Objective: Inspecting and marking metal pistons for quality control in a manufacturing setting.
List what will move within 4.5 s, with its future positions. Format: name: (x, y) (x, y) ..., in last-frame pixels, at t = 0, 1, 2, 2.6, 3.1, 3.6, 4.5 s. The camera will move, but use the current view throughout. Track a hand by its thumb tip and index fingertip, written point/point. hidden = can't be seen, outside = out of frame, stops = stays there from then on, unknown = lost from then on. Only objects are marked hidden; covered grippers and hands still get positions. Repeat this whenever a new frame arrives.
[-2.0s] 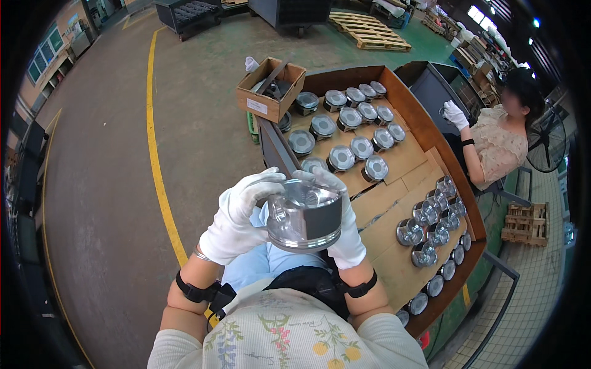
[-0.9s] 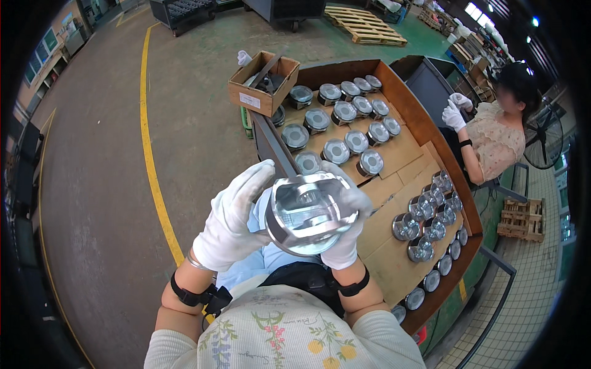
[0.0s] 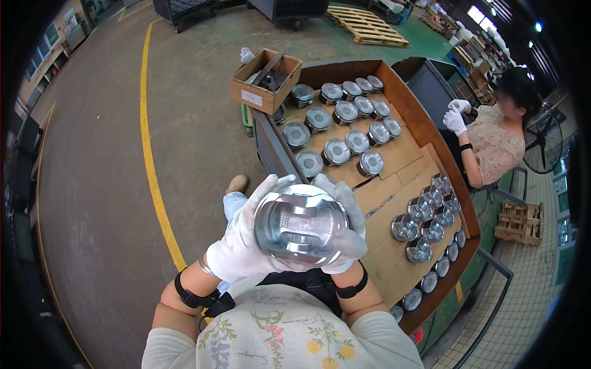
silver metal piston: (300, 224) (342, 231) (383, 233) (385, 244) stops
silver metal piston: (308, 164) (308, 164) (308, 164) (333, 184) (354, 174) (260, 191) (272, 208)
left hand: (300, 269)/(282, 183) (325, 253)/(337, 202) (296, 239)/(291, 209) (277, 238)/(271, 217) (289, 198)/(292, 200) (238, 166)/(264, 167) (258, 228)/(250, 165)
right hand: (314, 233)/(330, 184) (352, 234)/(348, 221) (374, 228)/(382, 229) (317, 199)/(326, 173) (331, 211)/(324, 170) (285, 233)/(296, 171) (292, 233)/(304, 212)

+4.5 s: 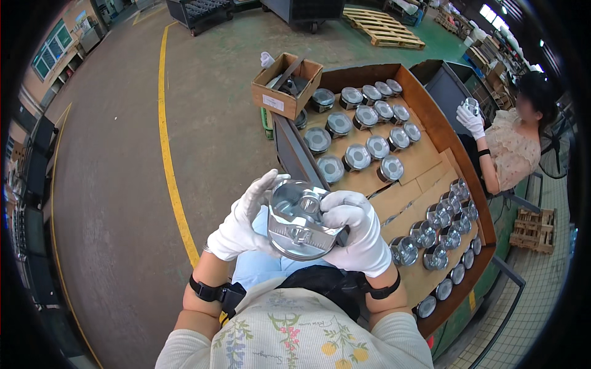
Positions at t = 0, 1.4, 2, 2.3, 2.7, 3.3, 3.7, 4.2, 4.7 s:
silver metal piston: (303, 220) (337, 240) (346, 232) (364, 236) (326, 250) (311, 253) (334, 247) (417, 252) (441, 281)
left hand: (281, 234)/(275, 172) (305, 241)/(300, 207) (315, 245)/(302, 191) (315, 253)/(303, 192) (325, 283)/(310, 194) (320, 279)/(314, 215) (321, 270)/(311, 209) (333, 267)/(347, 217) (330, 252)/(344, 207)
right hand: (315, 239)/(329, 220) (325, 229)/(335, 187) (354, 208)/(342, 191) (352, 213)/(328, 188) (354, 244)/(358, 194) (343, 236)/(354, 199) (353, 213)/(365, 192) (365, 246)/(362, 238) (431, 284)/(425, 291)

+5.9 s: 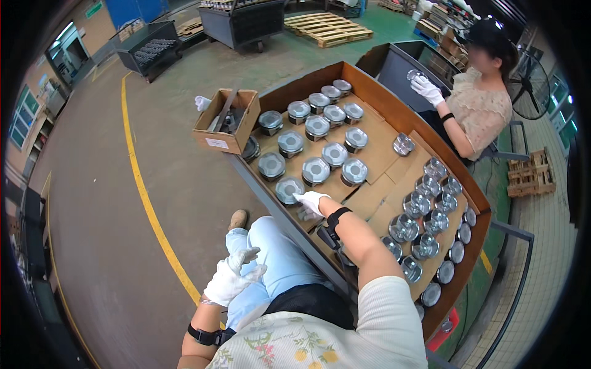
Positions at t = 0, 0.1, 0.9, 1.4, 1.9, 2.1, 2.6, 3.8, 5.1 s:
silver metal piston: (290, 191) (290, 190) (298, 235) (256, 255) (243, 249) (244, 262) (250, 256) (241, 260) (250, 268)
left hand: (265, 271)/(257, 251) (261, 271)/(252, 253) (275, 250)/(273, 226) (256, 246)/(252, 225) (255, 266)/(236, 222) (265, 267)/(245, 227) (261, 263)/(239, 238) (265, 265)/(240, 243) (295, 295)/(241, 226)
right hand: (293, 195)/(296, 204) (291, 193)/(292, 202) (311, 212)/(313, 209) (275, 219)/(279, 214) (267, 261)/(271, 225) (271, 267)/(267, 238) (274, 257)/(268, 229) (264, 270)/(281, 210) (284, 260)/(287, 234)

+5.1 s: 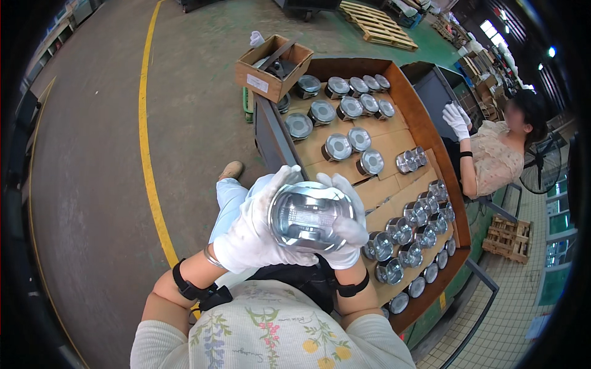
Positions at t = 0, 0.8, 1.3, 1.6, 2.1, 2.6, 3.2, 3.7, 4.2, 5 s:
silver metal piston: (311, 218) (314, 229) (314, 217) (330, 221) (424, 290) (393, 294) (394, 296) stops
silver metal piston: (370, 162) (370, 162) (370, 162) (370, 162) (370, 162) (370, 162) (370, 162) (368, 161) (355, 166) (272, 185)
left hand: (310, 262)/(288, 171) (306, 253)/(301, 196) (303, 242)/(293, 185) (308, 253)/(311, 195) (300, 226)/(301, 183) (300, 222)/(301, 185) (294, 223)/(295, 198) (272, 220)/(269, 203) (289, 201)/(291, 192) (228, 156)/(266, 157)
right hand: (313, 222)/(327, 196) (311, 223)/(347, 189) (308, 232)/(321, 218) (312, 235)/(320, 227) (414, 288)/(415, 288) (381, 297)/(384, 293) (370, 191)/(374, 193) (354, 165)/(377, 153) (345, 191)/(367, 135) (281, 208)/(283, 183)

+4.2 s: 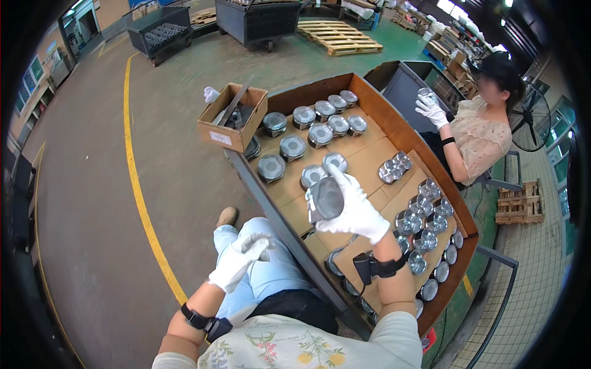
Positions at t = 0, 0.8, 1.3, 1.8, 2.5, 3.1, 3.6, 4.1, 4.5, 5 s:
silver metal piston: (325, 199) (241, 240) (242, 259) (247, 259) (244, 260) (246, 260) (268, 255) (262, 274) (243, 290) (242, 289)
left hand: (267, 246)/(272, 236) (201, 219)/(237, 212) (222, 266)/(218, 219) (242, 270)/(223, 238) (257, 271)/(227, 226) (243, 270)/(232, 246) (260, 283)/(230, 223) (265, 315)/(248, 237) (269, 310)/(246, 251) (270, 310)/(241, 260)
right hand: (321, 226)/(331, 165) (252, 259)/(256, 233) (262, 272)/(260, 239) (265, 254)/(266, 225) (257, 259)/(258, 225) (255, 261)/(272, 229) (298, 221)/(276, 216) (320, 241)/(283, 216) (282, 307)/(269, 255) (278, 257)/(287, 240)

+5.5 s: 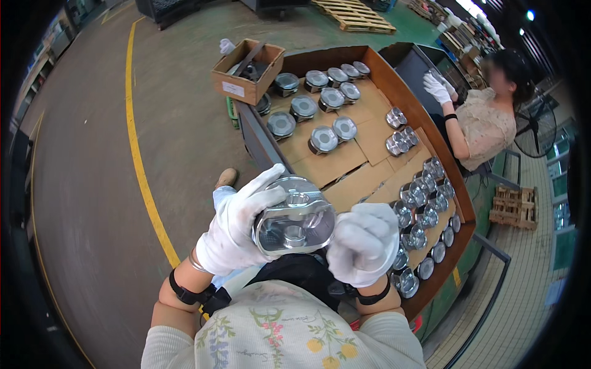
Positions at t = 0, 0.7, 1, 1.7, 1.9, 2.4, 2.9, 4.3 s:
silver metal piston: (294, 219) (395, 235) (443, 259) (419, 260) (419, 263) (430, 262) (430, 262) hidden
silver metal piston: (323, 139) (323, 139) (323, 139) (323, 139) (323, 139) (323, 139) (322, 149) (264, 204)
left hand: (290, 244)/(282, 193) (334, 253)/(346, 208) (323, 242)/(332, 205) (306, 231)/(309, 208) (311, 239)/(313, 214) (286, 229)/(282, 211) (279, 229)/(274, 213) (238, 184)/(240, 172)
right hand: (329, 234)/(341, 228) (370, 250)/(368, 241) (432, 260)/(435, 256) (406, 260)/(410, 257) (421, 253)/(424, 254) (328, 144)/(331, 157) (327, 144)/(325, 154) (285, 208)/(282, 163)

